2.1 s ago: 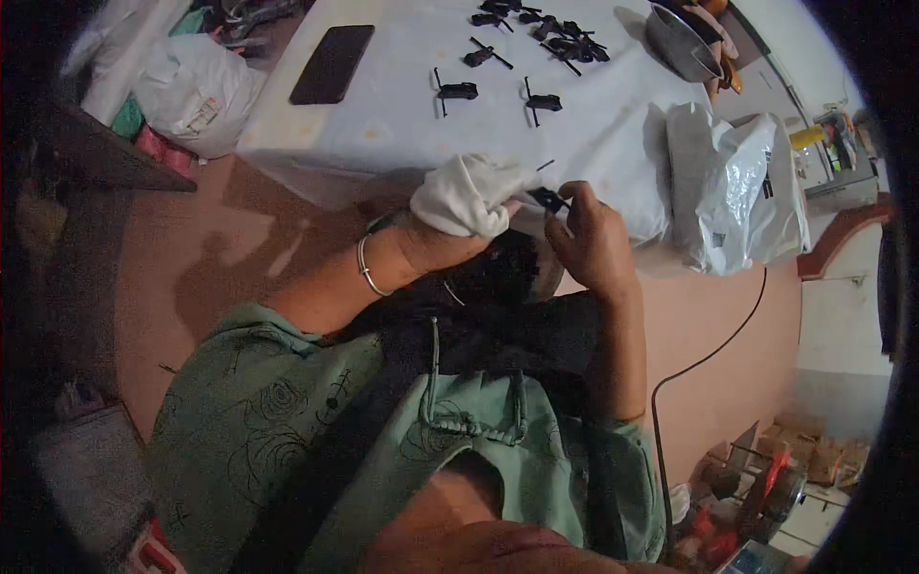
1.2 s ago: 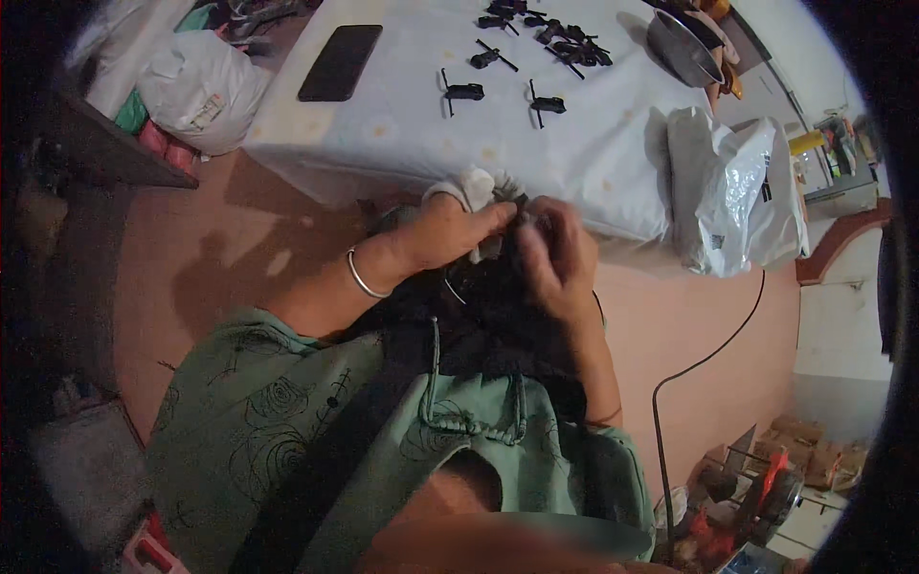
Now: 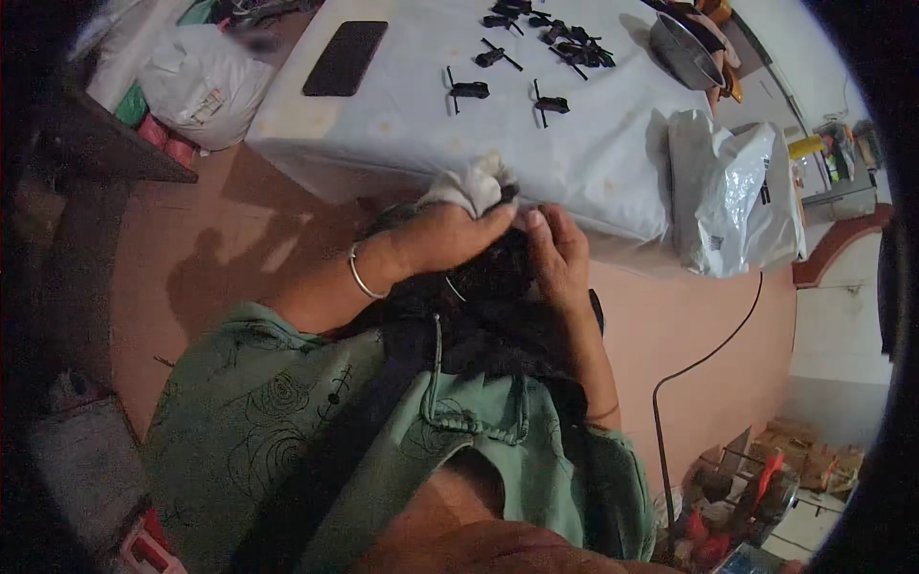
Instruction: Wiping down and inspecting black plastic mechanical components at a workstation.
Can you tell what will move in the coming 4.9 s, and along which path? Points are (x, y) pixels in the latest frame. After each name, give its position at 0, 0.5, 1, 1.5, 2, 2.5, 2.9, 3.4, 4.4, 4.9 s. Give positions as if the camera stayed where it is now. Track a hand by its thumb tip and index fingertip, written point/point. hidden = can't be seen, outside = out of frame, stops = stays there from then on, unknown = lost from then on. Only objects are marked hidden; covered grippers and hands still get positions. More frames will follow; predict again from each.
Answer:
white wiping cloth: (474, 185) (486, 201) (484, 205) (472, 191) (468, 165) (472, 184) (471, 196) (471, 202) (480, 189) (447, 194)
black plastic component with rod: (510, 194) (524, 212) (519, 202) hidden hidden hidden hidden hidden hidden hidden
black plastic component with rod: (550, 105) (550, 105) (550, 105) (553, 102) (516, 166) (522, 193) (518, 191) (512, 195) (514, 198) hidden
left hand: (511, 208)/(509, 185) (516, 221)/(525, 212) (513, 226)/(520, 213) (512, 204)/(525, 189) (511, 185)/(515, 161) (512, 206)/(515, 181) (509, 202)/(516, 182) (506, 213)/(513, 191) (510, 210)/(515, 197) (490, 211)/(501, 187)
right hand: (525, 216)/(513, 221) (526, 221)/(526, 225) (514, 212)/(499, 224) (548, 128)/(560, 135) (517, 211)/(521, 206) (532, 198)/(523, 218) (513, 194)/(500, 211) (510, 196)/(493, 214) (515, 208)/(509, 225) (523, 180)/(530, 192)

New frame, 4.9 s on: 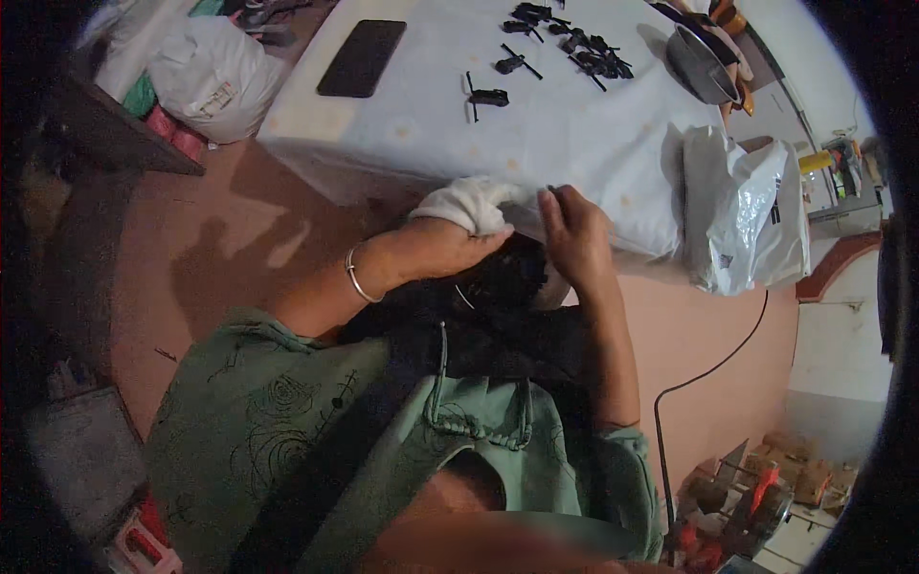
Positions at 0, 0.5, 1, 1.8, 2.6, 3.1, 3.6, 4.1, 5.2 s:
white wiping cloth: (465, 204) (413, 160) (457, 190) (467, 171) (494, 212) (463, 199) (440, 163) (477, 184) (490, 190)
black plastic component with rod: (488, 98) (478, 104) (501, 197) (500, 174) (534, 213) hidden hidden hidden hidden
black plastic component with rod: (511, 63) (511, 63) (511, 63) (511, 63) (511, 63) (511, 63) (513, 84) (520, 187) (531, 196)
left hand: (508, 223)/(520, 198) (456, 161)/(453, 147) (507, 213)/(515, 188) (502, 192)/(510, 169) (521, 232)/(537, 213) (500, 216)/(511, 198) (478, 173)/(481, 155) (522, 199)/(526, 179) (519, 204)/(530, 178)
right hand: (541, 192)/(548, 204) (494, 151)/(502, 148) (515, 192)/(520, 208) (523, 225)/(520, 222) (525, 219)/(511, 230) (554, 128)/(567, 135) (533, 109)/(543, 120) (525, 185)/(549, 198) (540, 221)/(538, 221)

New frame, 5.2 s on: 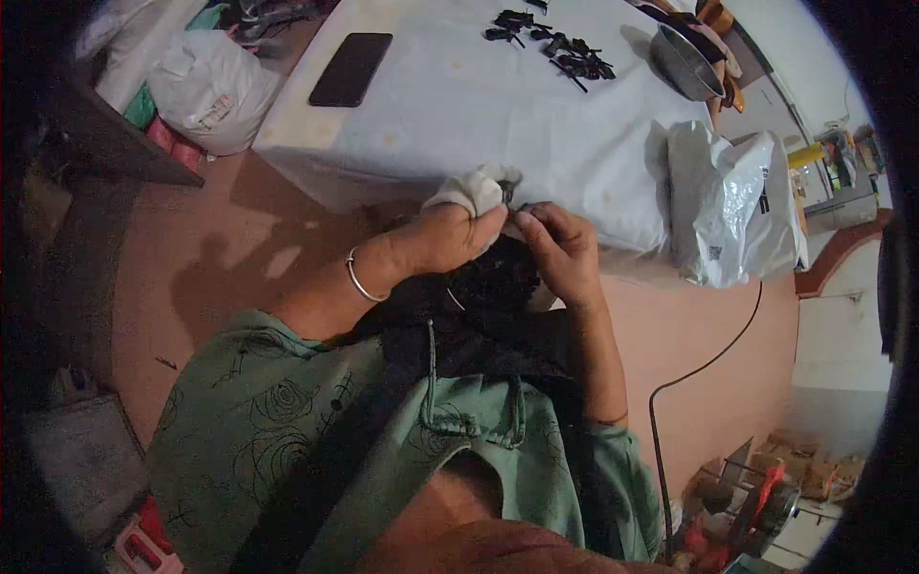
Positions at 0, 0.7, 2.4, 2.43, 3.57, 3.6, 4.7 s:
white wiping cloth: (471, 191) (476, 212) (584, 51) (582, 52) (467, 117) (464, 115) (467, 196)
black plastic component with rod: (507, 194) (524, 215) hidden hidden hidden hidden hidden
pile of black plastic components: (557, 47) (557, 47) (555, 99) (555, 100) (545, 120) (543, 117) (534, 127)
left hand: (499, 203)/(509, 178) (508, 235)/(519, 201) (592, 68)/(595, 70) (593, 76)/(600, 79) (507, 128)/(518, 121) (504, 126)/(514, 119) (491, 218)/(488, 227)
right hand: (520, 219)/(519, 220) (531, 220)/(525, 236) (579, 188)/(581, 191) (578, 187)/(581, 190) (561, 162)/(566, 148) (567, 158)/(571, 145) (477, 288)/(465, 265)

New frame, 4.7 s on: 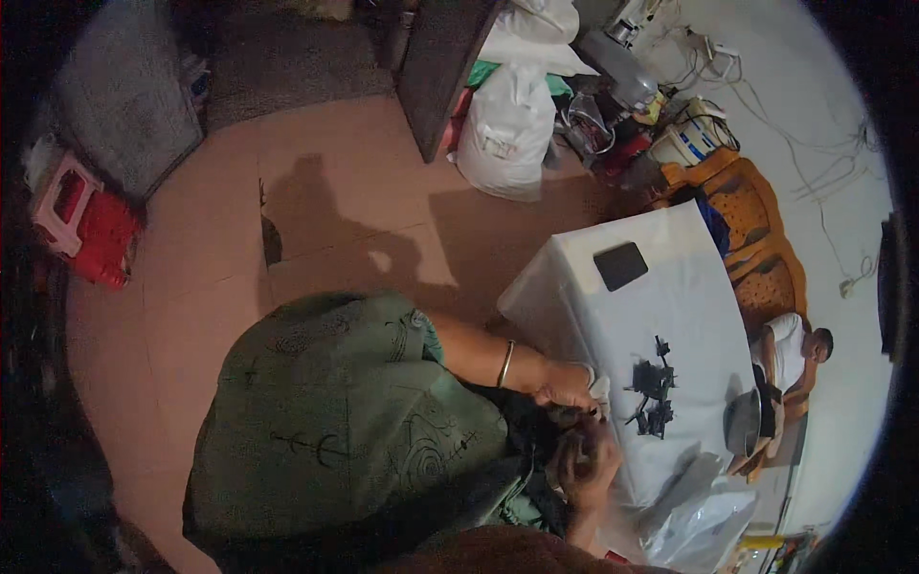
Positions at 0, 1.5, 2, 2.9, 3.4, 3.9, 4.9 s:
white wiping cloth: (599, 390) (597, 386) (600, 408) (588, 403) (589, 416) (596, 411) (586, 420)
black plastic component with rod: hidden (606, 404) (601, 429) hidden hidden hidden hidden
black plastic component with rod: (642, 422) (642, 422) (642, 422) (642, 422) (621, 423) (611, 434) (608, 440)
left hand: (599, 412)/(588, 415) (605, 414)/(612, 407) (595, 429)/(607, 431) (592, 428)/(611, 421) (613, 411)/(615, 418) (598, 443)/(608, 436) (591, 444)/(603, 436)
right hand: (577, 437)/(588, 421) (589, 440)/(589, 439) (597, 437)/(587, 442) (617, 420)/(619, 431) (591, 440)/(590, 446) (608, 438)/(597, 449) (593, 435)/(578, 430)

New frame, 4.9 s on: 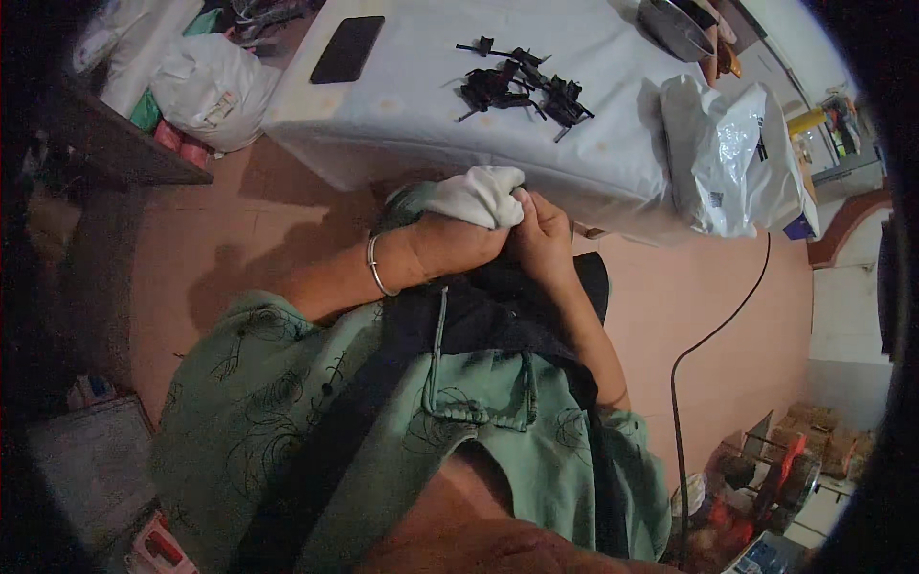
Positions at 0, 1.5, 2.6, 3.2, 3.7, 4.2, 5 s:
white wiping cloth: (478, 197) (484, 194) (485, 167) (486, 179) (479, 200) (476, 185) (476, 173)
black plastic component with rod: (561, 113) (561, 113) (535, 173) (531, 190) (520, 195) (519, 190) (502, 172)
left hand: (513, 209)/(517, 188) (519, 218)/(522, 205) (523, 182)/(527, 154) (527, 199)/(534, 180) (519, 208)/(517, 192) (513, 202)/(516, 182) (505, 188)/(509, 173)
right hand: (511, 194)/(494, 205) (519, 202)/(504, 219) (515, 214)/(521, 216) (541, 195)/(538, 213) (516, 194)/(500, 205) (524, 197)/(511, 215) (520, 216)/(521, 205)

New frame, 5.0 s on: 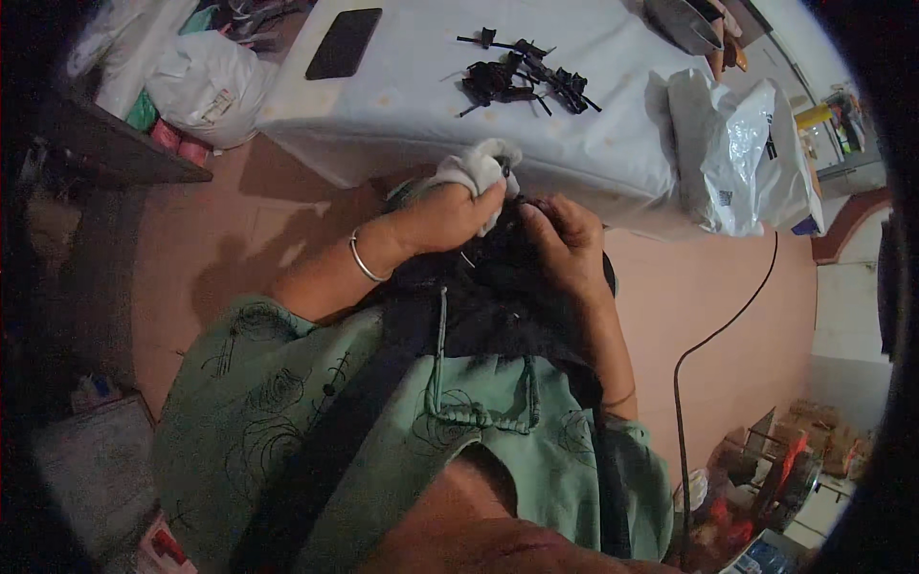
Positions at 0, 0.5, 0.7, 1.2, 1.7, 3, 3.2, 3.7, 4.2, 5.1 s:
white wiping cloth: (477, 169) (487, 180) (487, 190) (472, 178) (462, 160) (477, 176) (483, 188) (472, 159) (488, 176) (443, 159)
black plastic component with rod: (504, 169) (516, 193) hidden hidden hidden hidden hidden hidden hidden hidden
black plastic component with rod: hidden hidden hidden (557, 95) (547, 159) (522, 185) (526, 187) (503, 157) (514, 183) hidden
left hand: (507, 185)/(512, 169) (511, 202)/(527, 183) (520, 210)/(523, 199) (508, 197)/(516, 171) (506, 167)/(512, 141) (520, 197)/(525, 171) (520, 200)/(529, 173) (505, 176)/(508, 175) (512, 199)/(525, 185) (488, 167)/(486, 154)
right hand: (522, 214)/(524, 202) (522, 203)/(521, 216) (517, 202)/(514, 217) (559, 124)/(568, 131) (582, 166)/(581, 174) (533, 192)/(525, 208) (526, 190)/(512, 204) (528, 214)/(528, 204) (533, 196)/(538, 210) (520, 126)/(522, 115)

